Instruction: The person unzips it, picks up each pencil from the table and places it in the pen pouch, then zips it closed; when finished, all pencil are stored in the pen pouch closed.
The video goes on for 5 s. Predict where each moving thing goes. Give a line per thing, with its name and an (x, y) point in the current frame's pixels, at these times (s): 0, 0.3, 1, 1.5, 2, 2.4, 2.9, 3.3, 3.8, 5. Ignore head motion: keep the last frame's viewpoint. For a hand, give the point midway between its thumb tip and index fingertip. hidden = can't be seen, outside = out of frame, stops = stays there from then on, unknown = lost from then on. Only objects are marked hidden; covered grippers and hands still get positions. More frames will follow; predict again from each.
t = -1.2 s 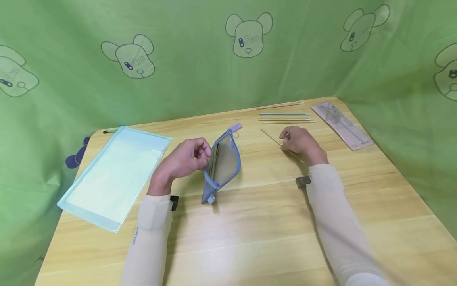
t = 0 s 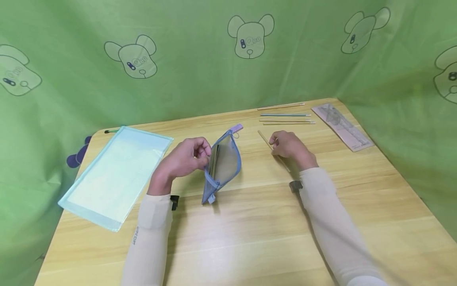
blue mesh pen pouch: (222, 167) (222, 167) (222, 166) (224, 166) (228, 167) (229, 166) (241, 180) (237, 171) (225, 167) (218, 172)
yellow pencil: (275, 152) (272, 152) (264, 150) (259, 152) (250, 156) (256, 159) (245, 164) (236, 165) hidden hidden
left hand: (219, 160) (219, 159) (219, 159) (221, 160) (228, 162) (227, 161) (248, 169) (241, 159) (223, 160) (223, 165)
right hand: (282, 149) (280, 150) (271, 146) (268, 147) (261, 154) (267, 156) (253, 159) (245, 159) (254, 146) (299, 125)

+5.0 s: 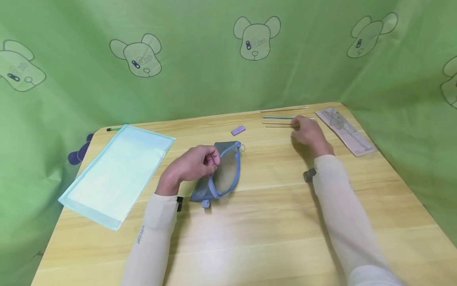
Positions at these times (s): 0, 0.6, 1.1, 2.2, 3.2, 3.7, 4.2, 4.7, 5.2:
blue mesh pen pouch: (220, 173) (212, 172) (210, 171) (207, 170) (208, 169) (208, 169) (209, 168) (211, 168) (219, 171)
yellow pencil: (290, 127) (294, 127) (294, 132) (285, 144) (276, 149) (268, 148) (254, 159) (235, 168) (223, 167)
left hand: (226, 167) (226, 166) (223, 165) (218, 162) (218, 162) (218, 160) (217, 158) (221, 159) (230, 160)
right hand: (302, 128) (306, 128) (306, 130) (294, 146) (286, 150) (275, 145) (264, 156) (245, 164) (231, 161)

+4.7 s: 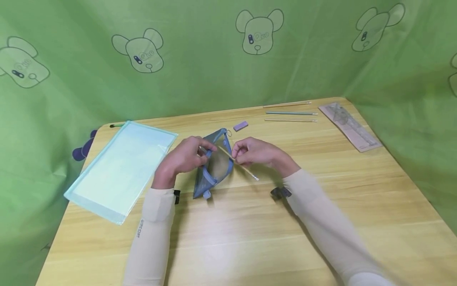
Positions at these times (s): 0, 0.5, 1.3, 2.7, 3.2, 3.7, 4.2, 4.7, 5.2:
yellow pencil: (238, 163) (224, 163) hidden hidden hidden hidden hidden hidden hidden
yellow pencil: (291, 121) (291, 121) (291, 121) (291, 121) (289, 121) (290, 135) (291, 137) stops
left hand: (223, 155) (232, 156) (228, 151) (222, 156) stops
right hand: (247, 160) (233, 157) (236, 158) (296, 119) (302, 125) (305, 130) (304, 134) (302, 136) (300, 137)

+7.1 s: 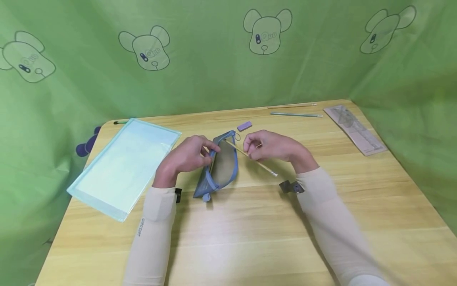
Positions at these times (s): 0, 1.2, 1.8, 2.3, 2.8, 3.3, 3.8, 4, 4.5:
yellow pencil: (251, 158) (220, 165) hidden hidden hidden hidden hidden hidden hidden
blue pencil: (296, 114) (296, 114) (296, 114) (296, 114) (295, 114) (293, 128) (291, 136) (290, 137) (290, 140)
right hand: (261, 155) (234, 164) (265, 136) (296, 120) (312, 116) (310, 127) (304, 135) (302, 137) (301, 140)

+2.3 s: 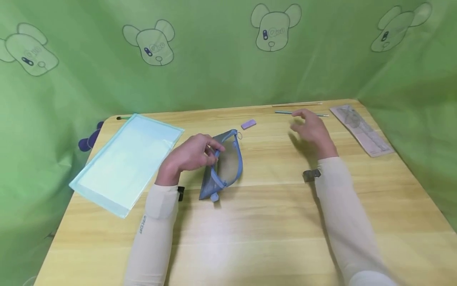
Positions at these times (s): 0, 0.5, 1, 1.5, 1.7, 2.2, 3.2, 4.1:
blue pencil: (301, 114) (300, 113) (298, 127) (296, 135) (295, 136) (295, 139) (295, 140) (286, 138)
right hand: (301, 119) (318, 116) (316, 127) (309, 135) (307, 136) (306, 140) (306, 143) (297, 140)

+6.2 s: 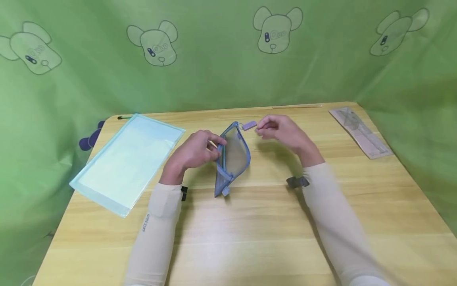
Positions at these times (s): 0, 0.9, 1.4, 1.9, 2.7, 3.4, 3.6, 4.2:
yellow pencil: (297, 106) (297, 106) (296, 108) (297, 111) (293, 134) (290, 139) stops
right hand: (269, 131) (305, 113) (305, 111) (306, 114) (301, 129) (300, 137) stops

